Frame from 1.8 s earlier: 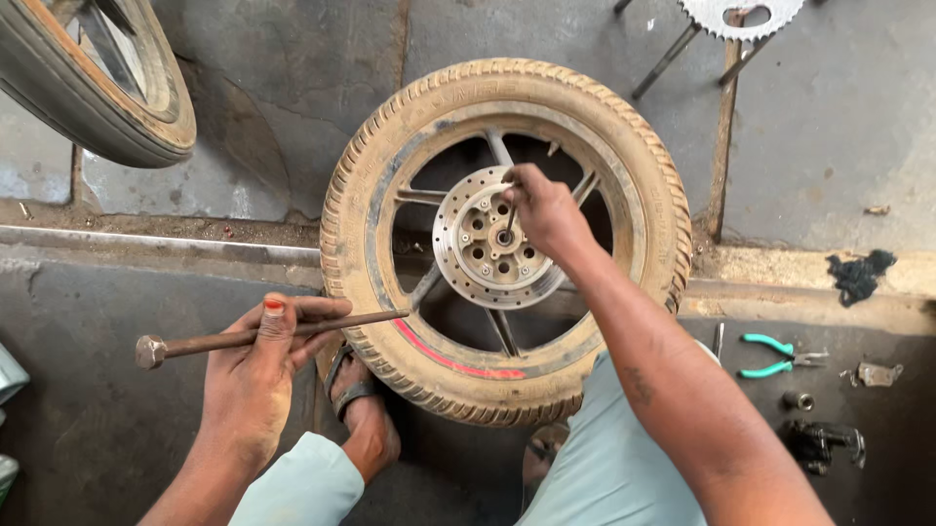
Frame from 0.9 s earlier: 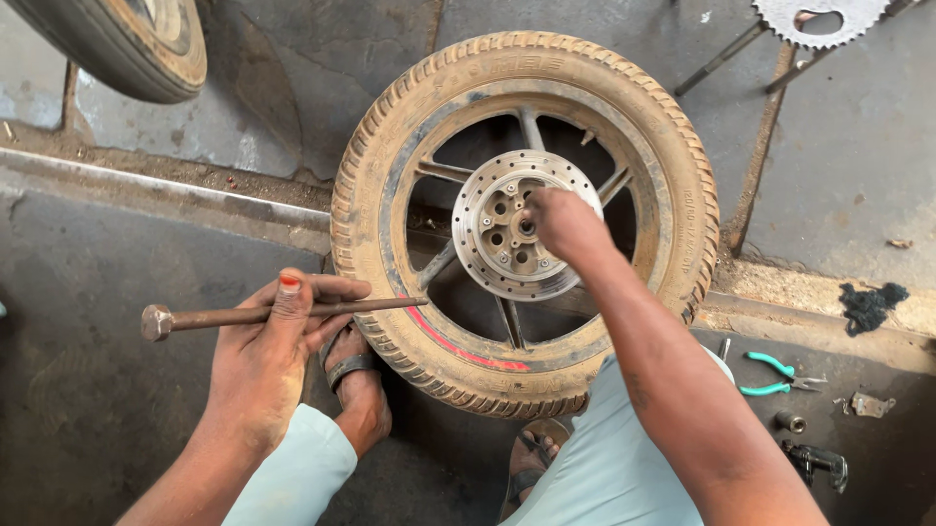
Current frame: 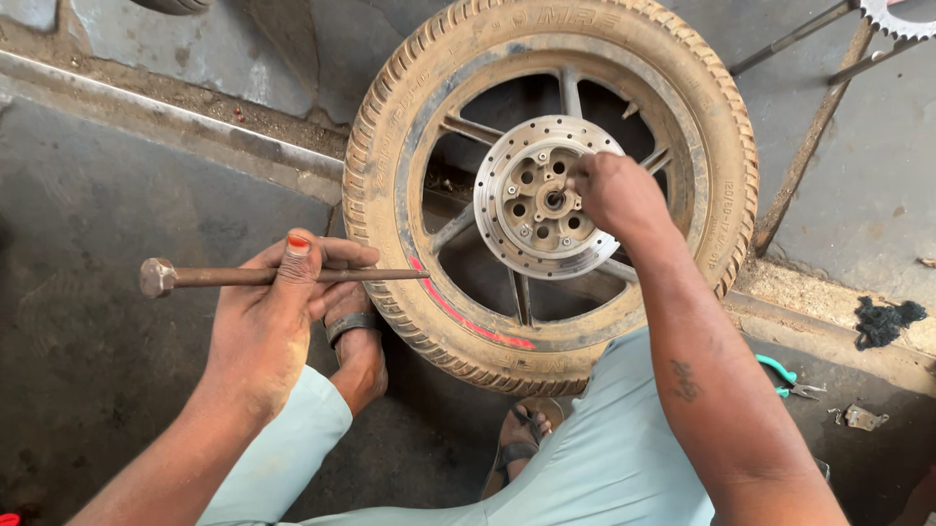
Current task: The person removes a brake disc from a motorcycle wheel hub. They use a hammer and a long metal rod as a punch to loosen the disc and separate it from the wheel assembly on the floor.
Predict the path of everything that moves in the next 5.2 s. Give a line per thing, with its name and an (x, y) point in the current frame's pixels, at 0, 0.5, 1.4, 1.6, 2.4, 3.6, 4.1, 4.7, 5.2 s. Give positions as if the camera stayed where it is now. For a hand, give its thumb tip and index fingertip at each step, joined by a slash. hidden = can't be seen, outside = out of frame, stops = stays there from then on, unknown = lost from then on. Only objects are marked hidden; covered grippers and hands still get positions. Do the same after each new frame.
long rusty hex-head axle bolt: (285, 275) (275, 278) (280, 274) (281, 271) (317, 246) (326, 246) (323, 244) (323, 245) (319, 252)
thin metal punch rod: (565, 190) (560, 182) (647, 129) (628, 197) (665, 129) (582, 172) (593, 159) (576, 176) (567, 177)
left hand: (301, 235)/(355, 262) (293, 233)/(343, 264) (299, 234)/(352, 264) (304, 226)/(358, 257) (344, 220)/(392, 249) (359, 212)/(406, 246) stops
right hand: (567, 180)/(573, 177) (566, 168)/(575, 170) (662, 90)/(670, 81) (620, 155)/(613, 134) (640, 140)/(623, 134) (599, 152)/(578, 140) (596, 154)/(616, 117) (581, 158)/(589, 129) (572, 152)/(579, 145)

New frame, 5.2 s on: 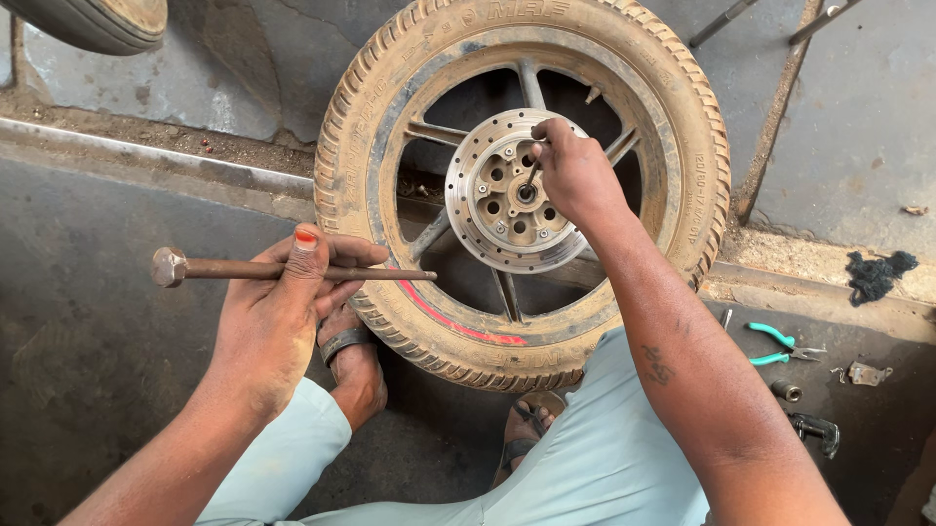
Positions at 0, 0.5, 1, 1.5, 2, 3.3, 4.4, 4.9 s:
long rusty hex-head axle bolt: (294, 272) (284, 270) (300, 273) (311, 264) (205, 283) (248, 315) stops
thin metal punch rod: (534, 169) (529, 177) (531, 177) (540, 175) hidden (675, 170) (197, 267) (243, 258)
left hand: (311, 229)/(364, 258) (299, 227)/(351, 253) (308, 232)/(363, 261) (324, 226)/(378, 255) (187, 237)/(245, 240) (374, 191)/(363, 171) (205, 276)/(196, 280) (251, 280)/(239, 285)
right hand: (536, 145)/(542, 136) (525, 159)/(529, 159) (535, 157)/(539, 160) (554, 166)/(554, 164) (538, 167)/(529, 151) (692, 158)/(701, 138) unknown

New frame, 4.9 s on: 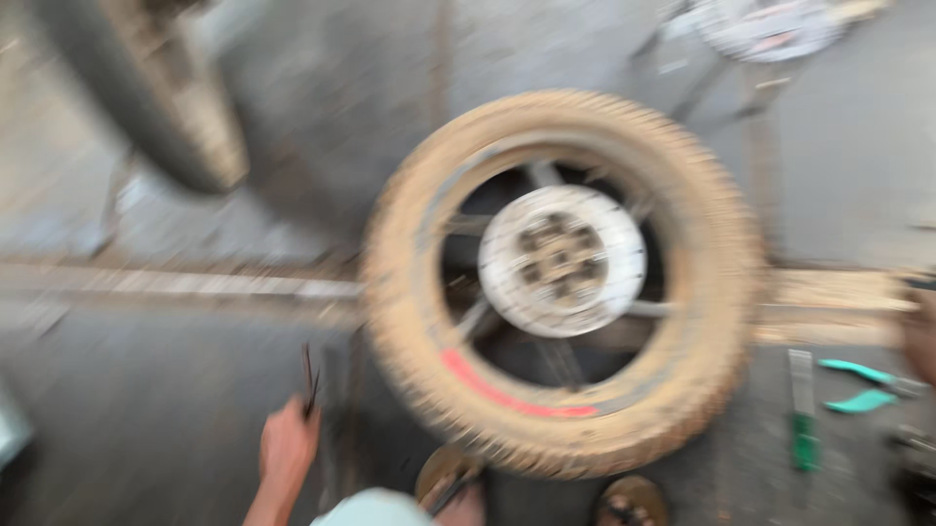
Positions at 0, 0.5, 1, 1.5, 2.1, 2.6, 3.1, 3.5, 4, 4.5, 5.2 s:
thin metal punch rod: (309, 387) (339, 332) (538, 147) (567, 214) (591, 232) (588, 242) (585, 224) (592, 235) (594, 232) (612, 259) (584, 195)
left hand: (316, 408)/(303, 416) (355, 348)/(339, 342) (560, 170)/(549, 159) (578, 201)/(562, 182) (600, 236)/(597, 224) (593, 253)/(587, 241) (586, 242)/(585, 228) (588, 248)/(591, 230) (579, 243)/(593, 226) (590, 258)/(604, 258) (585, 194)/(584, 183)
right hand: (857, 314)/(869, 292) (918, 341)/(922, 326) (840, 336)/(847, 320) (788, 308)/(812, 278) (690, 308)/(722, 271) (703, 312)/(724, 282) (704, 319)/(723, 290) stops

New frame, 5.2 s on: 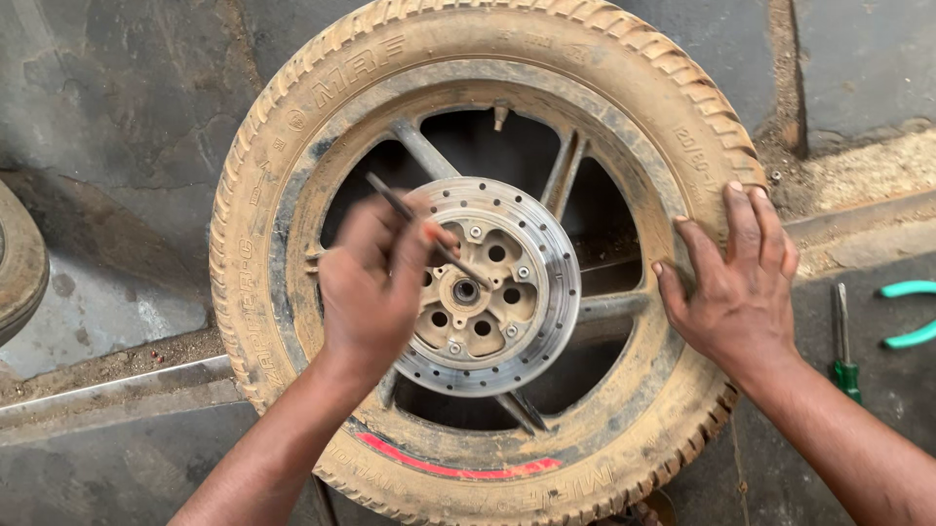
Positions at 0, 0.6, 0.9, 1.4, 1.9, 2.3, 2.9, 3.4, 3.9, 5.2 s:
thin metal punch rod: (427, 231) (434, 248) (498, 291) (542, 304) (534, 307) (537, 287) (515, 286) (495, 286) (459, 235) (484, 281)
left hand: (427, 231)/(422, 209) (394, 226)/(395, 230) (463, 270)/(479, 265) (434, 301)/(400, 219) (432, 308)/(402, 231) (434, 308)/(403, 235) (432, 310)/(406, 235) (433, 313)/(409, 238) (454, 255)/(462, 221) (475, 299)/(490, 258)
right hand: (666, 272)/(684, 226) (650, 278)/(676, 217) (565, 341)/(565, 305) (580, 322)/(571, 310) (564, 325)/(556, 313) (554, 287)/(552, 286) (444, 227)/(471, 217) (509, 260)/(514, 255) (556, 238)/(532, 241) (674, 219)/(727, 146)

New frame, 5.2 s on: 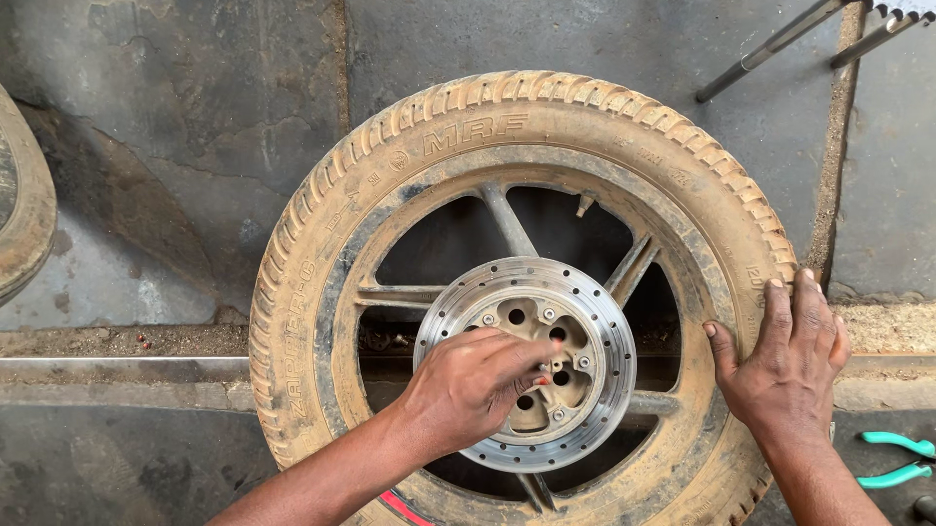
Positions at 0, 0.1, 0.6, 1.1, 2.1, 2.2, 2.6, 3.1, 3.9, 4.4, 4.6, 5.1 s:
thin metal punch rod: (544, 368) (542, 371) (544, 372) (530, 372) (519, 371) hidden hidden hidden hidden hidden hidden hidden
left hand: (528, 382)/(557, 348) (526, 382)/(540, 364) (515, 385)/(541, 366) (514, 379)/(536, 360) (509, 385)/(510, 372) (513, 387)/(525, 368) (512, 376)/(527, 362) (512, 379)/(515, 368) (518, 377)/(524, 359) (527, 381)/(523, 367) (527, 386)/(524, 369) (529, 381)/(516, 372)

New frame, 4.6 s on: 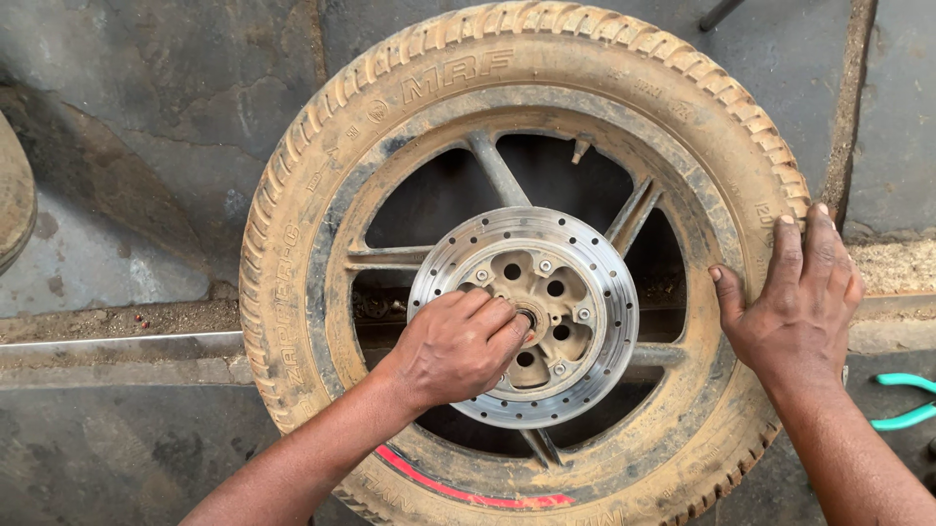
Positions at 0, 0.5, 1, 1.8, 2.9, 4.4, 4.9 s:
left hand: (522, 340)/(517, 323) (523, 335)/(509, 326) (506, 342)/(520, 325) (516, 340)/(540, 321) (514, 346)/(534, 324) (541, 325)/(543, 301) (536, 324)/(542, 308)

